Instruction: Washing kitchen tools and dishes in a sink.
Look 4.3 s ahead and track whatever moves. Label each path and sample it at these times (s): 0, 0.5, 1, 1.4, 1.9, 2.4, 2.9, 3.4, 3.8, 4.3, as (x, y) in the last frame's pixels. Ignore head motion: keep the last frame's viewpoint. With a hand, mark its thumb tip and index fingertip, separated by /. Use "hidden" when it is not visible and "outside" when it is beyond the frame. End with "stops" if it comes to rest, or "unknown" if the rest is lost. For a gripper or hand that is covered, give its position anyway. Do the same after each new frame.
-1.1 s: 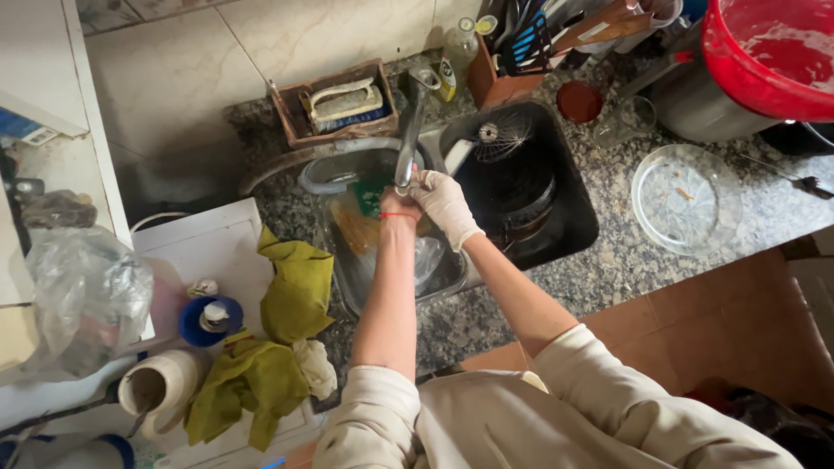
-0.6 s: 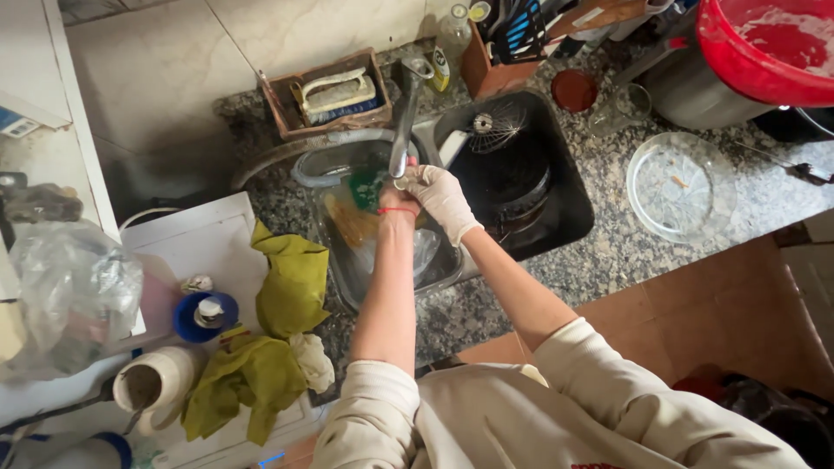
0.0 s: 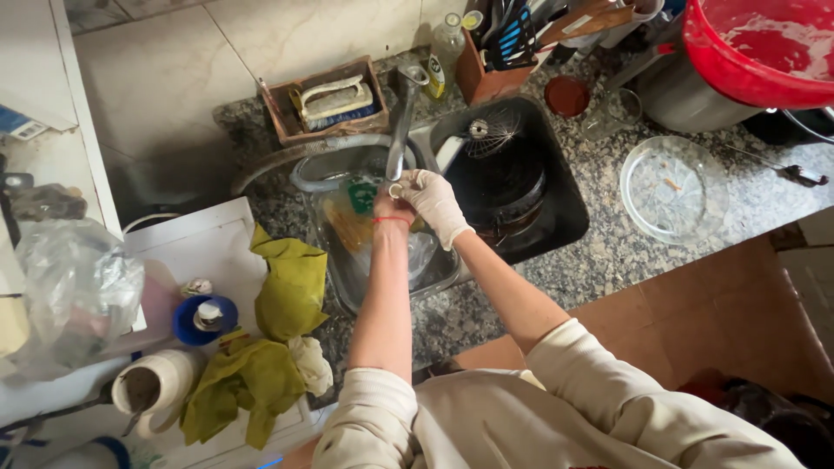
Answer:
metal mixer beater with thin shaft: (397, 190) (396, 189) (395, 189) (394, 192) (392, 199) (396, 202) (409, 210) (399, 211) (403, 205) (396, 221)
left hand: (392, 176)/(404, 171) (386, 182)/(396, 183) (387, 187)/(396, 187) (388, 186)/(398, 187) (392, 193)/(400, 195) (394, 194)/(402, 195) (385, 201)/(386, 192) (399, 192)/(394, 185) (403, 197)/(400, 188) (386, 198)/(388, 195)
right hand: (394, 191)/(393, 181) (390, 194)/(397, 189) (389, 192)/(396, 186) (385, 195)/(392, 195) (382, 199)/(388, 204) (391, 207)/(395, 197) (449, 211)/(446, 209) (408, 231)/(408, 220) (407, 215)/(399, 213) (406, 225)/(414, 221)

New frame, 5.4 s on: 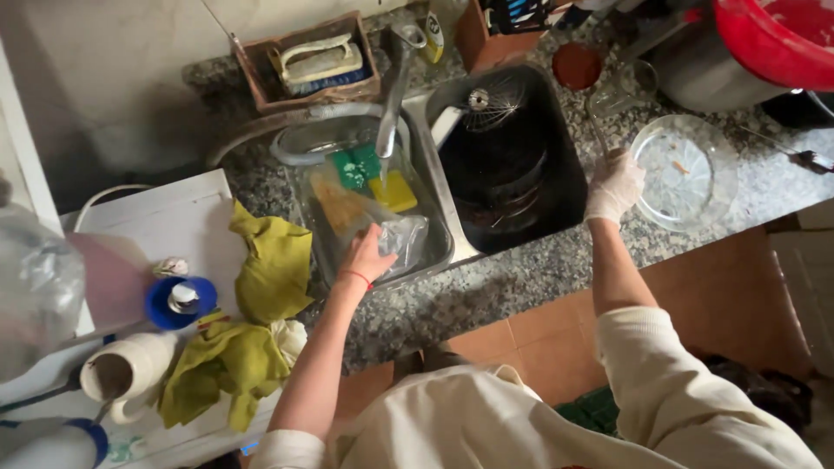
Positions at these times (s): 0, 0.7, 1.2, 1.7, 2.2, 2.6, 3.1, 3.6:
metal mixer beater with thin shaft: (598, 133) (575, 140) stops
clear plastic bag with orange residue: (388, 234) (374, 226) (379, 218) (388, 218) (379, 212) (377, 198) (390, 204) (380, 217)
left hand: (395, 254)/(379, 232) (358, 226)/(360, 221) (367, 221)/(354, 198) (385, 221)/(376, 214) (365, 211)/(365, 199) (373, 198)/(362, 189) (387, 198)/(385, 190) (366, 202)/(388, 199)
right hand: (600, 157)/(611, 157) (391, 215)/(388, 204) (401, 204)/(383, 197) (401, 203)/(401, 195) (387, 215)/(387, 199) (379, 193)/(378, 181) (399, 185)/(393, 180) (380, 199)/(371, 194)

